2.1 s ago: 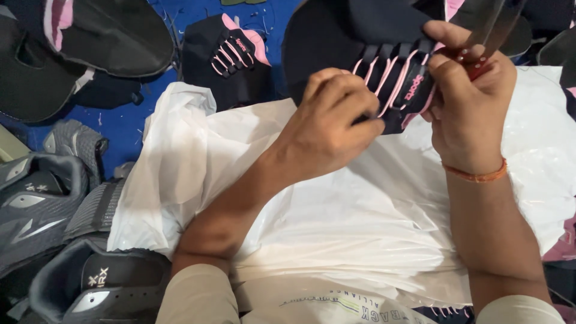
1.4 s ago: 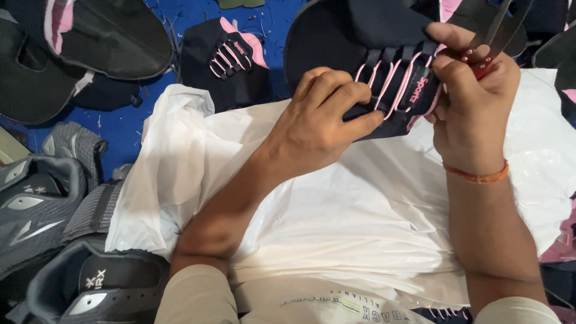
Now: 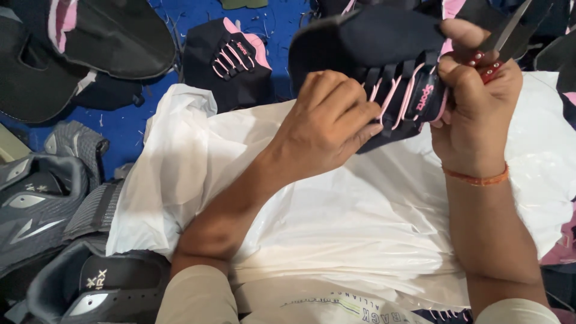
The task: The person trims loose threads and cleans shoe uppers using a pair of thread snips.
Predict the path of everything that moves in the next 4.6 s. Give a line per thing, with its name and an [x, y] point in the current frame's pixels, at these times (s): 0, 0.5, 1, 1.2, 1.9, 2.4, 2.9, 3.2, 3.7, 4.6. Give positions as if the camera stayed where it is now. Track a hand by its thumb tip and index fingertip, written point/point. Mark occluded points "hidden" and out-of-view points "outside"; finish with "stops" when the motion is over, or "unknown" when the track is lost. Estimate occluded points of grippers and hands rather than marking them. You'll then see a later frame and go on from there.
navy shoe upper with pink laces: [376, 74] [379, 71] [376, 79] [383, 84] [370, 87] [368, 74] [359, 82] [358, 79] [356, 68] [349, 82]
red-handled thread snips: [493, 52] [501, 49] [493, 54] [510, 51] [487, 50] [493, 51] [466, 55] [461, 61] [467, 54] [439, 71]
left hand: [380, 128]/[379, 109] [359, 102]/[377, 83] [381, 120]/[370, 106] [382, 141]/[372, 129] [355, 100]/[349, 90] [347, 78]/[318, 42] [342, 74]/[303, 26] [342, 73]/[299, 26] [384, 136]/[378, 105] [358, 97]/[353, 86]
right hand: [449, 64]/[450, 27] [462, 61]/[458, 27] [442, 64]/[448, 36] [456, 66]/[479, 36] [437, 70]/[444, 49] [445, 62]/[455, 44] [405, 97]/[427, 42] [390, 111]/[432, 36] [407, 89]/[433, 40] [381, 110]/[406, 59]

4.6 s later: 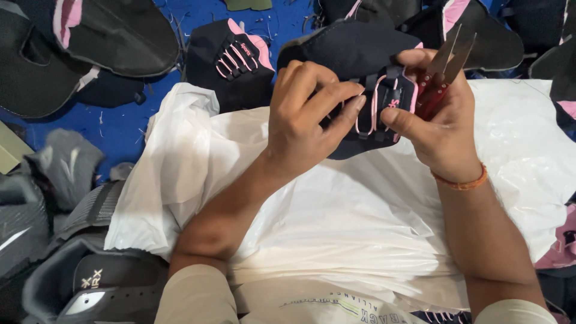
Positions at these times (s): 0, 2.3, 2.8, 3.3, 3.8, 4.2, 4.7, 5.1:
navy shoe upper with pink laces: [229, 63] [229, 63] [229, 63] [229, 63] [207, 44] [367, 11] [399, 44] [385, 34]
red-handled thread snips: [441, 76] hidden hidden hidden [487, 1] [466, 21] [485, 36] [488, 42]
left hand: [362, 100]/[358, 88] [347, 81]/[346, 78] [336, 74]/[334, 71] [270, 20]/[258, 9] [250, 64]/[247, 26] [329, 76]/[348, 62] [322, 66]/[326, 37] [342, 93]/[340, 52]

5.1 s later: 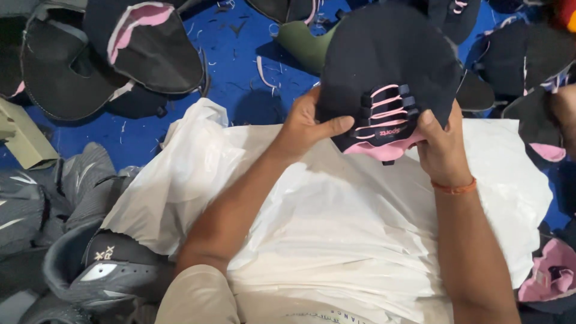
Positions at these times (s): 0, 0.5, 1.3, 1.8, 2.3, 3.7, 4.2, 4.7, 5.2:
navy shoe upper with pink laces: [389, 81] [388, 100] [390, 99] [413, 77] [395, 75] [391, 75] [391, 78] [390, 75] [389, 73]
red-handled thread snips: [473, 95] [475, 102] [473, 100] [492, 110] [463, 122] [387, 126] [384, 127] [385, 123] [384, 119]
left hand: [351, 124]/[352, 92] [352, 146]/[358, 97] [364, 136]/[353, 84] [365, 125]/[365, 113] [356, 115]/[365, 113] [350, 112]/[353, 129] [349, 114]/[353, 132] [348, 113]/[358, 127] [349, 115]/[354, 131]
right hand: [426, 114]/[420, 76] [440, 119]/[435, 91] [437, 106]/[439, 88] [450, 105]/[455, 98] [414, 118]/[427, 104] [373, 136]/[394, 118] [370, 136]/[390, 117] [374, 130]/[393, 119] [379, 127]/[395, 118]

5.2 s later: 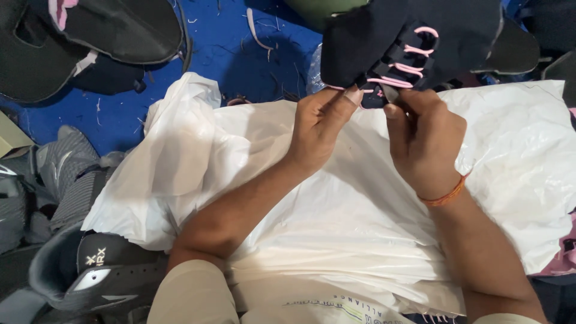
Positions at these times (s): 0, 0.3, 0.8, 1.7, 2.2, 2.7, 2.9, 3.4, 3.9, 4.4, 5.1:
navy shoe upper with pink laces: [409, 43] [405, 44] [406, 46] [397, 44] [392, 43] [393, 46] [394, 45] [391, 43] [390, 39] [393, 39] [385, 27]
red-handled thread snips: [394, 97] [394, 103] [391, 101] [390, 94] [376, 99] [373, 102] [373, 101] [374, 96] [372, 97] [372, 99] [447, 82]
left hand: [352, 95]/[358, 112] [349, 87]/[357, 98] [352, 89]/[356, 105] [347, 83]/[355, 100] [343, 75]/[352, 86] [347, 76]/[358, 87] [347, 78]/[358, 89] [348, 79]/[359, 92] [346, 78]/[356, 89] [346, 78]/[355, 90] [332, 71]/[334, 61]
right hand: [388, 106]/[408, 96] [380, 114]/[412, 98] [375, 113]/[407, 97] [377, 104]/[409, 91] [366, 113]/[398, 99] [365, 114]/[390, 98] [367, 113]/[390, 97] [369, 107]/[389, 97] [367, 110]/[388, 94] [365, 115]/[389, 96] [407, 82]/[432, 71]

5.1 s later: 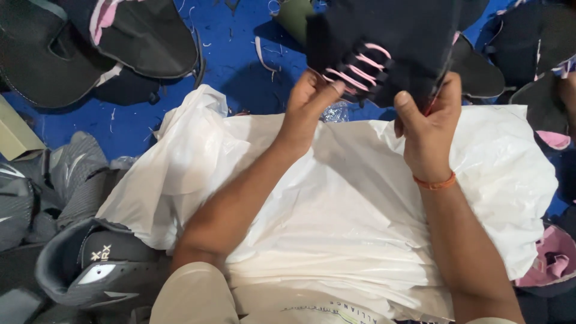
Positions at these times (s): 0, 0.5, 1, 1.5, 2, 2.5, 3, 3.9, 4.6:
navy shoe upper with pink laces: [383, 47] [400, 53] [374, 99] [379, 100] [386, 93] [388, 103] [382, 93] [374, 80] [376, 89]
red-handled thread snips: [436, 95] [464, 84] [449, 96] [461, 85] [465, 93] [465, 102] [469, 98] [425, 119] [426, 117]
left hand: [336, 83]/[337, 75] [344, 85]/[333, 78] [341, 148]/[344, 119] [352, 159]/[355, 112] [353, 147]/[359, 106] [355, 165]/[372, 116] [353, 145]/[361, 96] [353, 143]/[352, 113] [354, 146]/[348, 129]
right hand: [401, 94]/[423, 86] [422, 84]/[430, 87] [416, 104]/[416, 93] [432, 89]/[433, 85] [419, 123]/[424, 72] [415, 126]/[418, 75] [438, 99]/[440, 89] [388, 120]/[409, 110] [386, 122]/[405, 111]

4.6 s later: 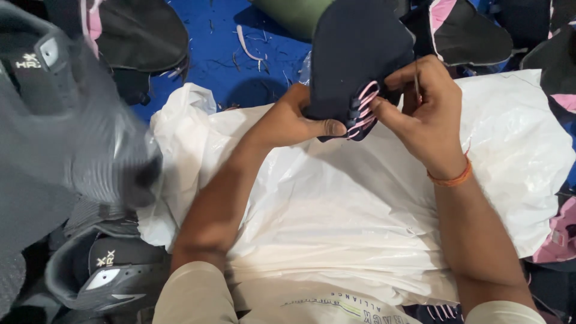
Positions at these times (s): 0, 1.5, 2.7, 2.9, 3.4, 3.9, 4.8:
navy shoe upper with pink laces: [360, 65] [359, 83] [346, 75] [349, 76] [347, 72] stops
red-handled thread snips: [418, 90] [383, 128] [380, 122] [390, 114] [413, 112] [385, 109] [395, 111]
left hand: [343, 131]/[338, 112] [339, 141]/[341, 118] [333, 125]/[335, 103] [332, 124]/[335, 101] [327, 118]/[330, 84] [333, 120]/[334, 97] [334, 125]/[336, 99]
right hand: [374, 100]/[394, 86] [376, 126]/[373, 106] [393, 109]/[383, 100] [403, 111]/[383, 99] [373, 114]/[394, 94] [369, 111]/[390, 85] [365, 109]/[376, 98]

